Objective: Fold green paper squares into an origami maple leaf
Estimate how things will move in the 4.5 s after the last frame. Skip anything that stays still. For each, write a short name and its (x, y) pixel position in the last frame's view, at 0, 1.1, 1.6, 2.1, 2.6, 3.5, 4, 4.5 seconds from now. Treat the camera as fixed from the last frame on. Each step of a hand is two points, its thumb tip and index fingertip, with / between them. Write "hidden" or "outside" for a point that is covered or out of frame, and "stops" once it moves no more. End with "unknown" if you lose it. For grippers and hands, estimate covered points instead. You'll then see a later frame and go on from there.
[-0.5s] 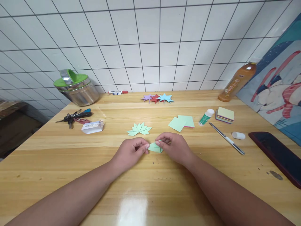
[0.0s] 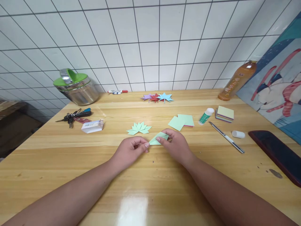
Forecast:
folded green origami paper: (159, 139) (159, 139) (152, 149) (151, 150) (151, 151) (151, 152) (152, 154) (153, 150)
left hand: (149, 145)/(148, 149) (149, 146)/(148, 150) (150, 146)/(149, 145) (150, 145)/(148, 143) (147, 145)/(148, 143) (150, 143)/(149, 149) stops
right hand: (157, 139)/(158, 140) (158, 139)/(158, 134) (153, 149)/(152, 132) (154, 144)/(155, 142) (155, 145)/(155, 143) (155, 143)/(153, 141) (154, 143)/(154, 147) (154, 142)/(154, 143)

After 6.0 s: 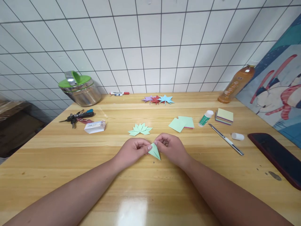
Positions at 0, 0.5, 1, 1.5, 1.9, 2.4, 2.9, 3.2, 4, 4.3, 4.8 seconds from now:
folded green origami paper: (154, 151) (152, 143) (150, 140) (148, 137) (154, 146) (153, 143) (152, 145) (153, 143) (151, 144) (150, 144) (151, 148)
left hand: (153, 147)/(153, 151) (151, 143)/(150, 147) (150, 140)/(149, 143) (148, 138)/(147, 140) (151, 144)/(152, 145) (152, 146)/(154, 141) (152, 148)/(153, 141) (150, 143)/(151, 148) (149, 148)/(150, 137) (147, 142)/(148, 142) (148, 145)/(146, 148)
right hand: (156, 142)/(156, 145) (152, 147)/(153, 147) (154, 146)/(157, 151) (155, 143)/(157, 149) (155, 144)/(156, 146) (156, 144)/(154, 136) (156, 145)/(153, 135) (157, 149)/(152, 134) (155, 151)/(151, 138) (155, 153)/(150, 139) (152, 157)/(147, 138)

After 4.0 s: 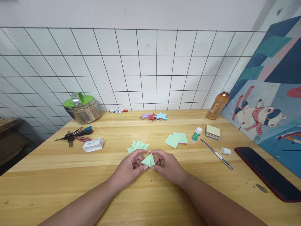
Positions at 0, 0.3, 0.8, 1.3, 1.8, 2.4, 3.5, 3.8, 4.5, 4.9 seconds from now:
folded green origami paper: (149, 161) (149, 161) (149, 165) (150, 170) (148, 174) (149, 174) (150, 170) (148, 164) (147, 164) (151, 172)
left hand: (148, 165)/(148, 154) (146, 159)/(146, 159) (147, 163)/(144, 166) (146, 162)/(145, 164) (147, 170)/(148, 166) (147, 162)/(145, 169) (149, 170)/(150, 167) (148, 166)/(145, 167) (148, 163)/(146, 169) (149, 167)/(149, 174)
right hand: (153, 168)/(149, 155) (153, 170)/(149, 156) (151, 174)/(146, 155) (155, 165)/(150, 162) (152, 166)/(149, 164) (155, 165)/(149, 167) (154, 164)/(154, 167) (150, 169)/(149, 169) (152, 169)/(152, 172) (151, 166)/(151, 167)

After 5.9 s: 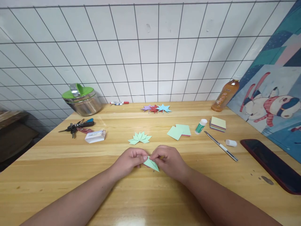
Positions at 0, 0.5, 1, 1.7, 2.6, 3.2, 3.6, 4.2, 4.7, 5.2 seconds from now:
folded green origami paper: (151, 164) (152, 164) (152, 162) (153, 166) (153, 165) (153, 154) (151, 157) (151, 160) (151, 159) (148, 147)
left hand: (149, 157)/(149, 163) (150, 156)/(149, 163) (151, 156)/(148, 162) (152, 160)/(151, 165) (152, 160)/(150, 164) (149, 153)/(149, 159) (150, 155)/(150, 161) (150, 157)/(148, 160) (151, 156)/(148, 163) (145, 148)/(145, 152)
right hand: (155, 158)/(151, 161) (156, 158)/(151, 162) (154, 155)/(151, 153) (153, 159)/(154, 162) (154, 158)/(154, 161) (154, 156)/(157, 159) (153, 155)/(152, 157) (154, 156)/(154, 159) (154, 154)/(154, 157) (156, 159)/(147, 152)

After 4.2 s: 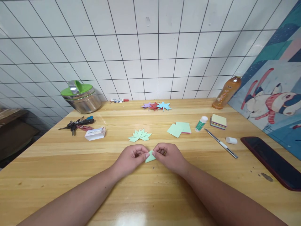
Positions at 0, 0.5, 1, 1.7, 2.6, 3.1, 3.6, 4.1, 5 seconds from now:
folded green origami paper: (150, 157) (151, 156) (148, 144) (151, 148) (153, 145) (151, 143) (152, 143) (151, 145) (154, 152)
left hand: (150, 154)/(148, 158) (150, 153)/(148, 160) (144, 145)/(145, 149) (147, 151)/(148, 153) (152, 153)/(151, 158) (150, 150)/(148, 155) (150, 151)/(148, 156) (152, 150)/(148, 155) (154, 156)/(147, 159)
right hand: (153, 153)/(154, 156) (154, 152)/(154, 154) (156, 156)/(147, 149) (155, 155)/(147, 155) (152, 150)/(155, 152) (151, 148)/(153, 144) (151, 148)/(156, 153) (149, 151)/(151, 150) (158, 141)/(161, 146)

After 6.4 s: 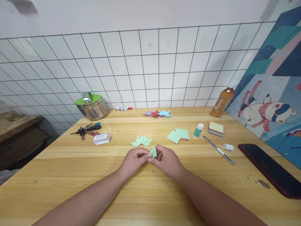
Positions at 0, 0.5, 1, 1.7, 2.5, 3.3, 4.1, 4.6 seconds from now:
folded green origami paper: (153, 153) (153, 151) (152, 150) (148, 148) (147, 149) stops
left hand: (153, 154)/(152, 158) (153, 154)/(151, 157) (151, 151)/(149, 153) (151, 151)/(148, 149) (150, 154)/(149, 151) (151, 154)/(150, 153) stops
right hand: (151, 159)/(156, 158) (159, 157)/(153, 149) (157, 153)/(153, 148) (161, 155)/(150, 151) (156, 155)/(149, 152) (156, 155)/(152, 156) (157, 153)/(152, 147) (155, 154)/(151, 152)

